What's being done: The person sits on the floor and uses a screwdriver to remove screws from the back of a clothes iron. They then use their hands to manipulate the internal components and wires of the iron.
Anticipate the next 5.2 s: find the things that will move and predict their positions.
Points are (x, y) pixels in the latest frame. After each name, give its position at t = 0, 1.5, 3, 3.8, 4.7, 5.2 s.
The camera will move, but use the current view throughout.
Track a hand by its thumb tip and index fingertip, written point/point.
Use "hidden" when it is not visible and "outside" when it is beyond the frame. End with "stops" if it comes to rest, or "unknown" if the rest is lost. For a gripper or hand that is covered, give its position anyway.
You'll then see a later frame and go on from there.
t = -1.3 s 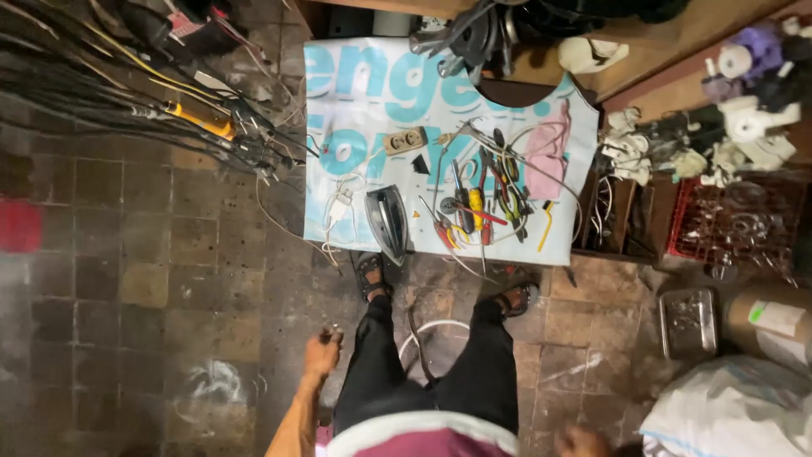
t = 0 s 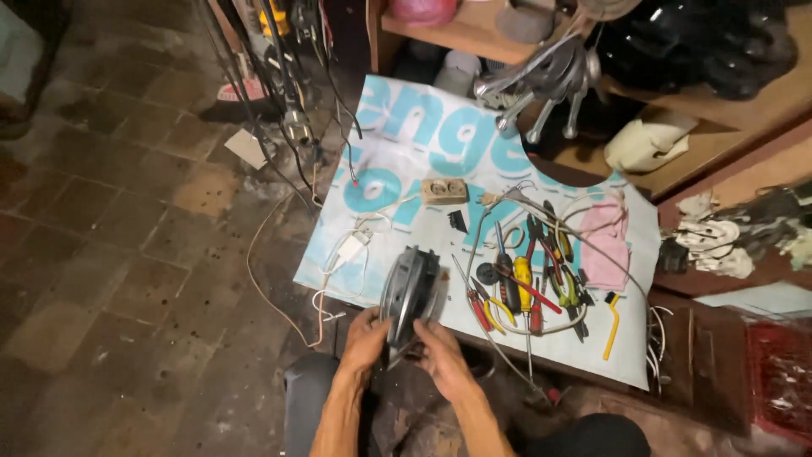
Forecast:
black clothes iron: (411, 297) outside outside outside outside outside
left hand: (392, 317)/(396, 316) (353, 451)/(368, 432) outside outside (451, 452)/outside (451, 451)/(468, 453)
right hand: (413, 323)/(407, 322) outside outside outside outside outside

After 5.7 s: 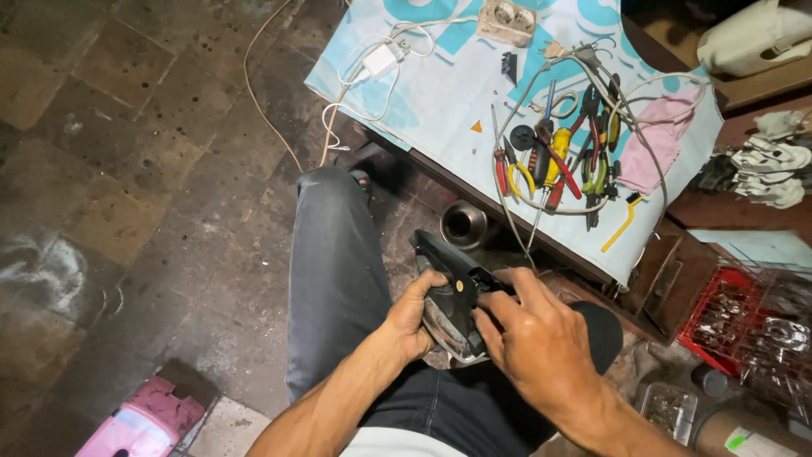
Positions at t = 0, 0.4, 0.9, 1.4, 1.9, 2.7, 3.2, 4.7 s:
black clothes iron: (454, 302) (454, 299) (438, 297) (426, 288) (425, 287) (426, 272) (429, 266) (421, 259)
left hand: (447, 278)/(453, 280) (446, 277)/(461, 284) (425, 262)/(461, 263) (419, 262)/(453, 264) (412, 259)/(445, 259) (400, 250)/(432, 249) (405, 237)/(435, 242) (398, 244)/(423, 243)
right hand: (477, 314)/(487, 302) (493, 310)/(482, 294) (432, 366)/(452, 324) (422, 350)/(451, 319) (434, 342)/(451, 316) (528, 236)/(529, 225) (485, 154)/(479, 166) (456, 284)/(453, 283)

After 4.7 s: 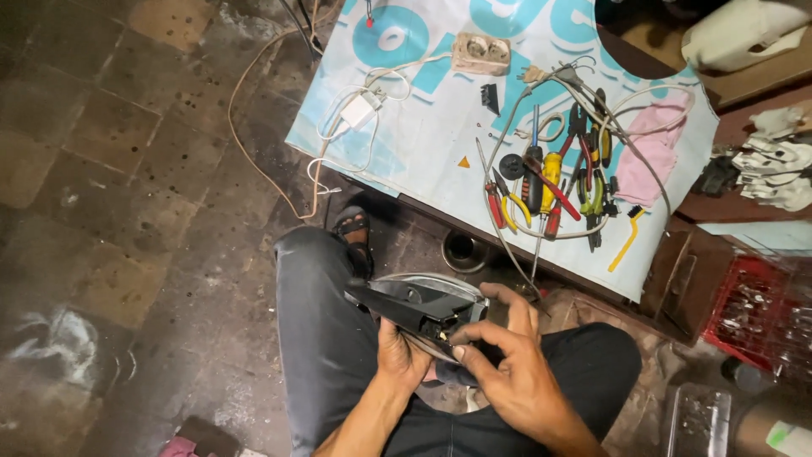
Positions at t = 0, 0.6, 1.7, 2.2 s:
black clothes iron: (421, 312) (422, 313) (418, 311) (420, 329)
left hand: (396, 300)/(421, 294) (400, 301)/(424, 296) (409, 305)/(428, 299) (388, 305)/(404, 301)
right hand: (458, 348)/(455, 347) (455, 350)/(450, 344) (460, 350)/(457, 344) (456, 361)/(460, 366)

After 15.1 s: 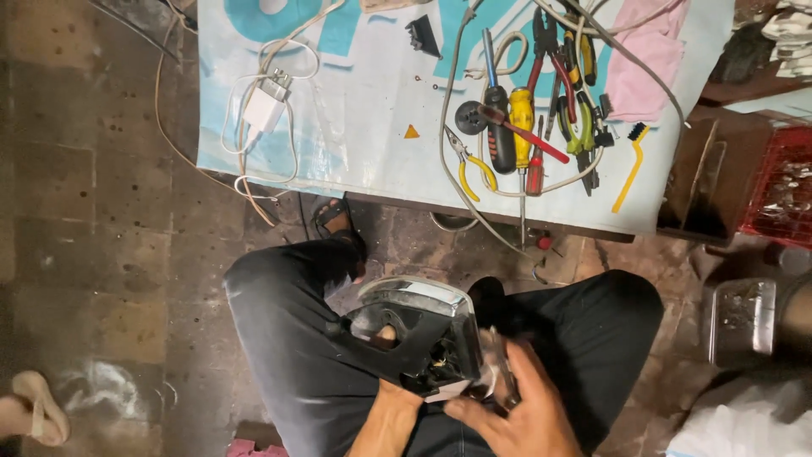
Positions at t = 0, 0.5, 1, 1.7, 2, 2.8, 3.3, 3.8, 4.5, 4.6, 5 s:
black clothes iron: hidden (428, 342) (465, 386) (487, 430) (473, 423) (475, 417) (477, 414) (475, 416) (470, 415) (471, 416) (474, 421)
thin red-handled screwdriver: (497, 368) (512, 354) (555, 384) (572, 408) (581, 420) (681, 402) (682, 403) (684, 410) outside outside (684, 440)
right hand: (448, 398)/(472, 333) (449, 371)/(471, 340) (501, 401)/(513, 358) (531, 439)/(496, 369) (579, 435)/(557, 411) (567, 437)/(542, 403) (564, 442)/(540, 406) (557, 446)/(539, 409) (554, 454)/(538, 420) (559, 456)/(537, 418) (545, 453)/(548, 438)

